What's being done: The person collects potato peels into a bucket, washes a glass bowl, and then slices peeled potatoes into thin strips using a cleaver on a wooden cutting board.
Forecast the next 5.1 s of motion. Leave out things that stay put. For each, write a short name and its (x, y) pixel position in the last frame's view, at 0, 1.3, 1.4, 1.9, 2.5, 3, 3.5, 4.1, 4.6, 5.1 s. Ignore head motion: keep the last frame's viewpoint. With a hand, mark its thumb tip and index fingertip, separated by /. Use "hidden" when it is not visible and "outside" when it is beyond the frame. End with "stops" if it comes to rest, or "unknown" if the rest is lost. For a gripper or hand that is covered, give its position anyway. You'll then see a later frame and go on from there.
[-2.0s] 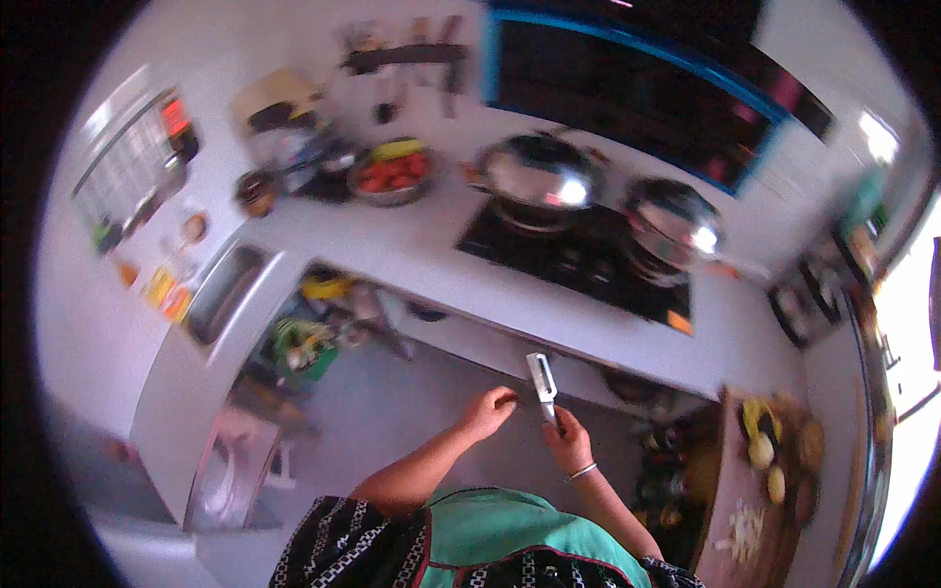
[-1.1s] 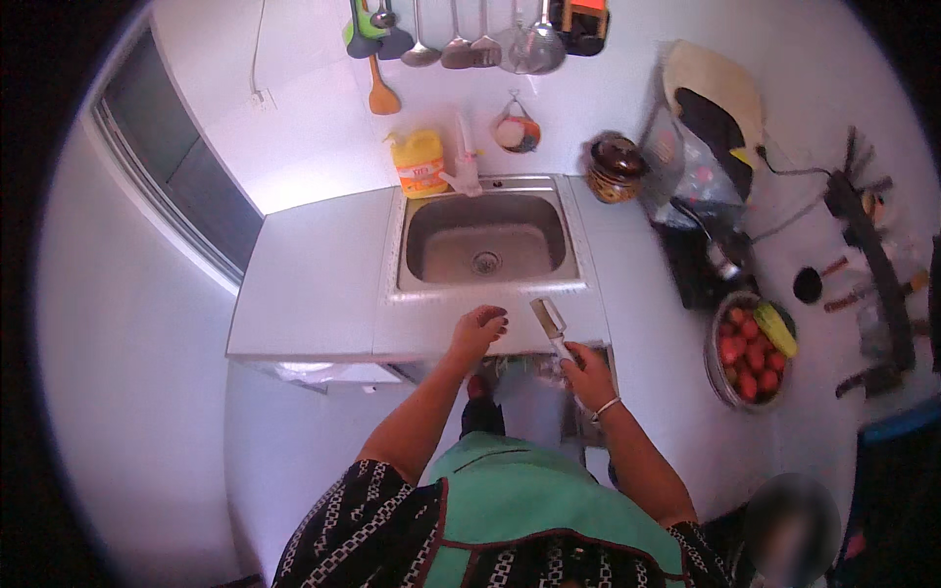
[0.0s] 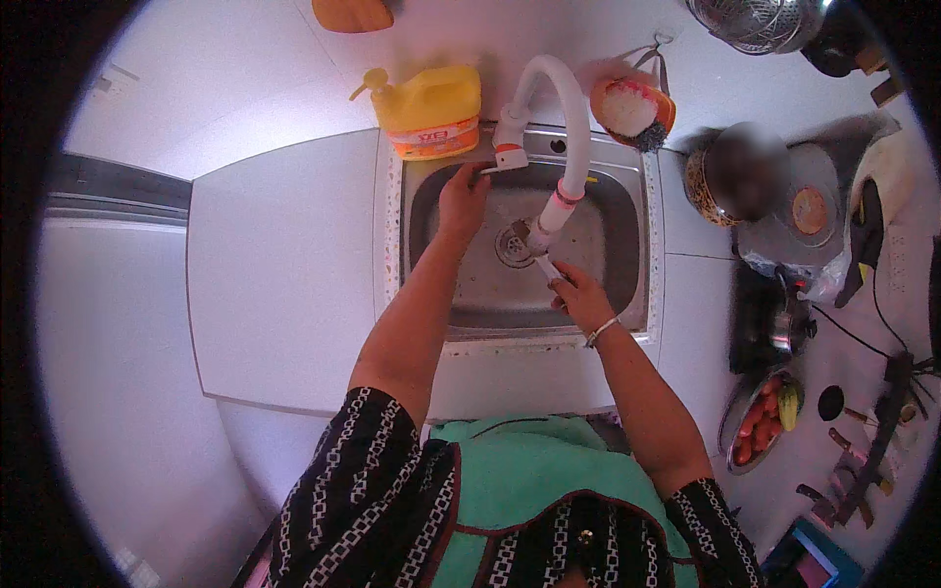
white-handled vegetable peeler: (540, 257) (869, 477) (875, 482) (867, 501) (860, 492) (852, 496) hidden hidden hidden hidden
left hand: (485, 179)/(483, 166) (705, 326)/(705, 314) (738, 344)/(735, 331) (775, 384)/(773, 376) (771, 380)/(768, 372) (767, 413)/(788, 400) (658, 488)/(674, 482) outside outside (479, 564)/(480, 563)
right hand: (555, 279)/(550, 266) (813, 433)/(814, 419) (819, 455)/(823, 443) (834, 469)/(841, 459) (824, 461)/(829, 452) (739, 409)/(767, 397) (623, 490)/(635, 478) outside outside (461, 554)/(461, 557)

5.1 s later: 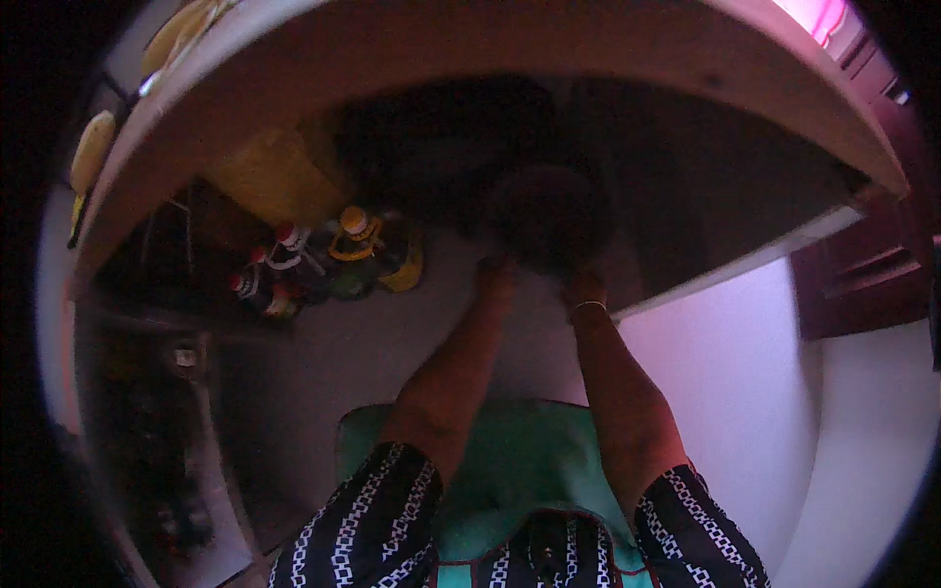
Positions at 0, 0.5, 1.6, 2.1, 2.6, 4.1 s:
purple bucket with blue liner: (547, 220) (351, 401) (151, 275) (105, 293) (131, 286) (360, 419)
pile of potato peels: hidden hidden (251, 15) (103, 157) (140, 316) (240, 443)
left hand: (512, 260)/(509, 253) (317, 461)/(328, 434) (211, 426)/(229, 413) (176, 386)/(194, 377) (191, 422)/(207, 411) (330, 501)/(338, 475)
right hand: (563, 288)/(566, 269) (520, 442)/(530, 442) outside (224, 220)/(237, 167) (277, 96)/(277, 71) (532, 487)/(535, 489)

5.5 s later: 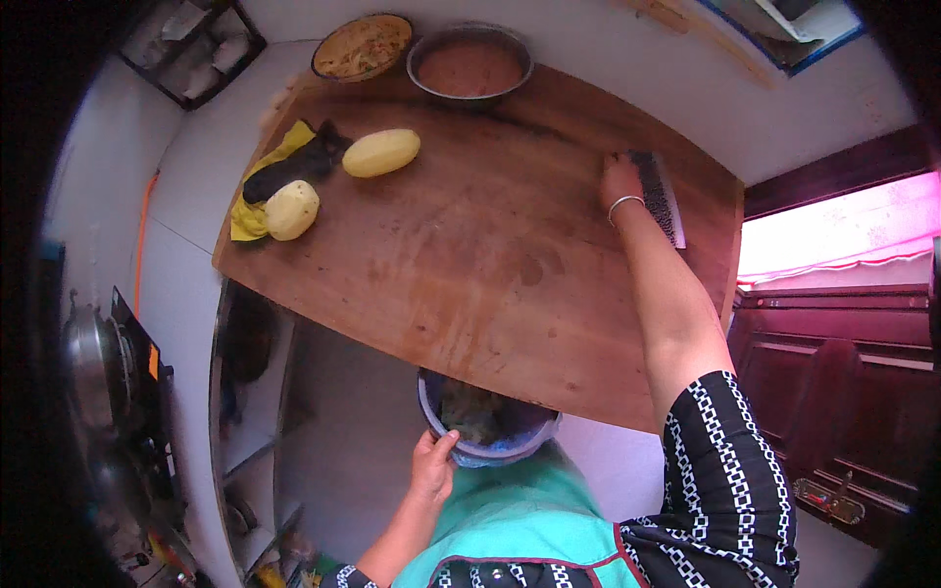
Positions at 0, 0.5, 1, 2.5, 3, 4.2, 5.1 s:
purple bucket with blue liner: (488, 415) (496, 412) (504, 367) hidden hidden hidden hidden
yellow and black cloth: (282, 173) (282, 173) hidden (266, 219) (354, 272) (369, 272) (362, 289)
left hand: (454, 431)/(453, 423) (464, 437)/(464, 424) (483, 377)/(490, 380) (218, 271)/(216, 264) (352, 305)/(339, 267) (340, 340)/(329, 305) (286, 567)/(275, 562)
right hand: (608, 165)/(609, 156) (507, 432)/(505, 406) (505, 399)/(497, 383) (245, 242)/(255, 206) (359, 304)/(350, 279) (381, 294)/(373, 278) (281, 559)/(279, 556)

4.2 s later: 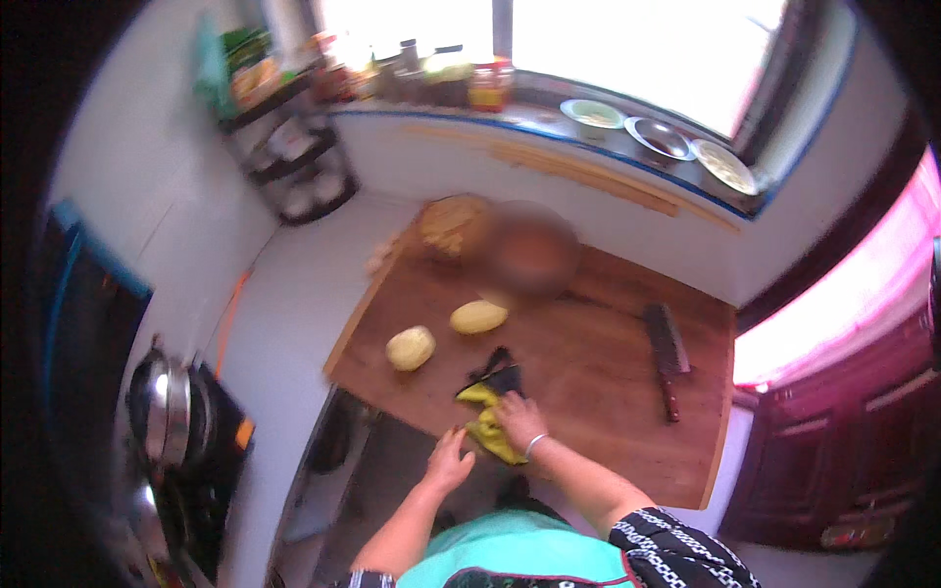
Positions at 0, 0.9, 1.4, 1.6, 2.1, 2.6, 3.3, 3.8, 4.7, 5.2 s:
yellow and black cloth: (493, 404) (490, 417) (489, 424) (489, 424) (489, 424) (489, 424) (489, 424) (489, 424) hidden hidden
left hand: (472, 453)/(462, 425) outside outside outside outside outside outside outside (299, 581)/(292, 576) (295, 573)/(289, 567)
right hand: (502, 422)/(496, 409) outside outside outside outside outside outside outside (293, 569)/(287, 565) (269, 539)/(262, 532)

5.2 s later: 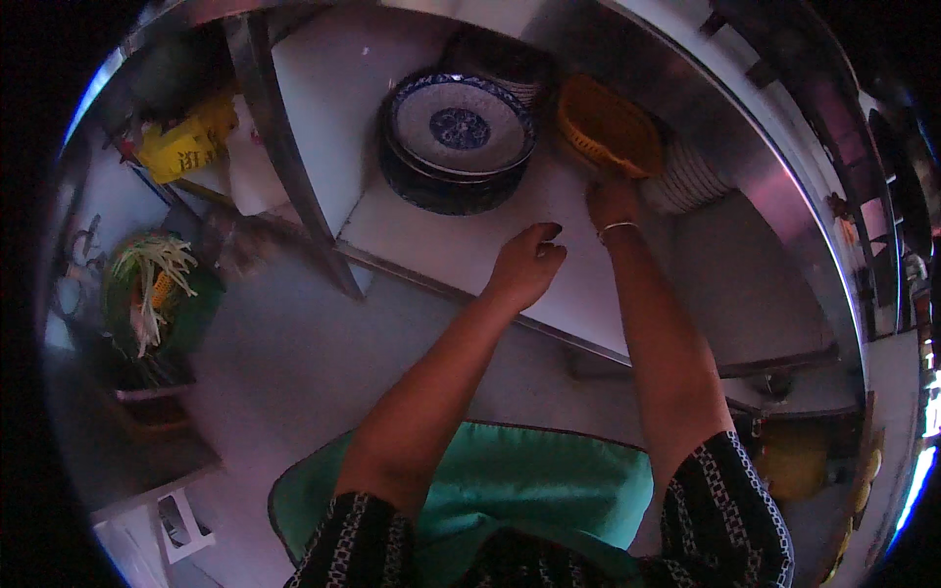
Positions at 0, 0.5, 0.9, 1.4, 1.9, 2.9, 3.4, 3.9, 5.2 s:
orange plastic colander basket: (607, 129) (605, 246) (619, 250) (601, 154) hidden hidden hidden hidden hidden
clear glass bowl: hidden (564, 296) (567, 304) (552, 310) (487, 477) hidden hidden hidden hidden
left hand: (556, 247)/(551, 226) (522, 270)/(498, 253) (546, 299)/(516, 266) (492, 362)/(471, 304) (409, 574)/(370, 491) unknown
right hand: (588, 179)/(601, 167) (621, 330)/(622, 313) (683, 306)/(667, 297) (657, 180)/(644, 169) (662, 410)/(607, 393) unknown

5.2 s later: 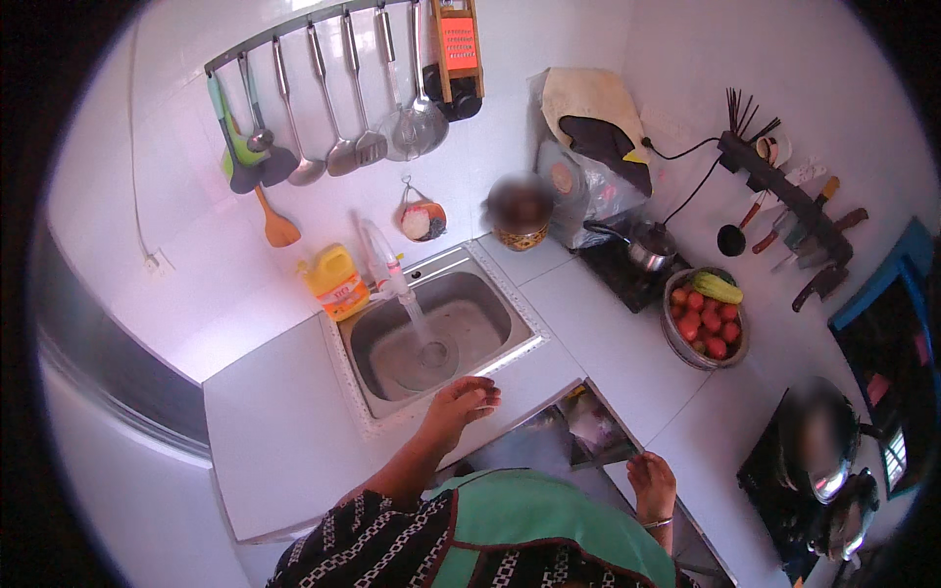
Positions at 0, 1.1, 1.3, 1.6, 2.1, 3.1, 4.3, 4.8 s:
left hand: (482, 393)/(491, 386) (453, 389)/(462, 379) (455, 388)/(464, 379) (452, 388)/(462, 380) (441, 392)/(450, 382) (667, 563)/(672, 563) outside outside
right hand: (654, 460)/(648, 455) (631, 435)/(622, 428) (632, 436)/(625, 430) (632, 432)/(623, 425) (625, 432)/(616, 425) outside unknown

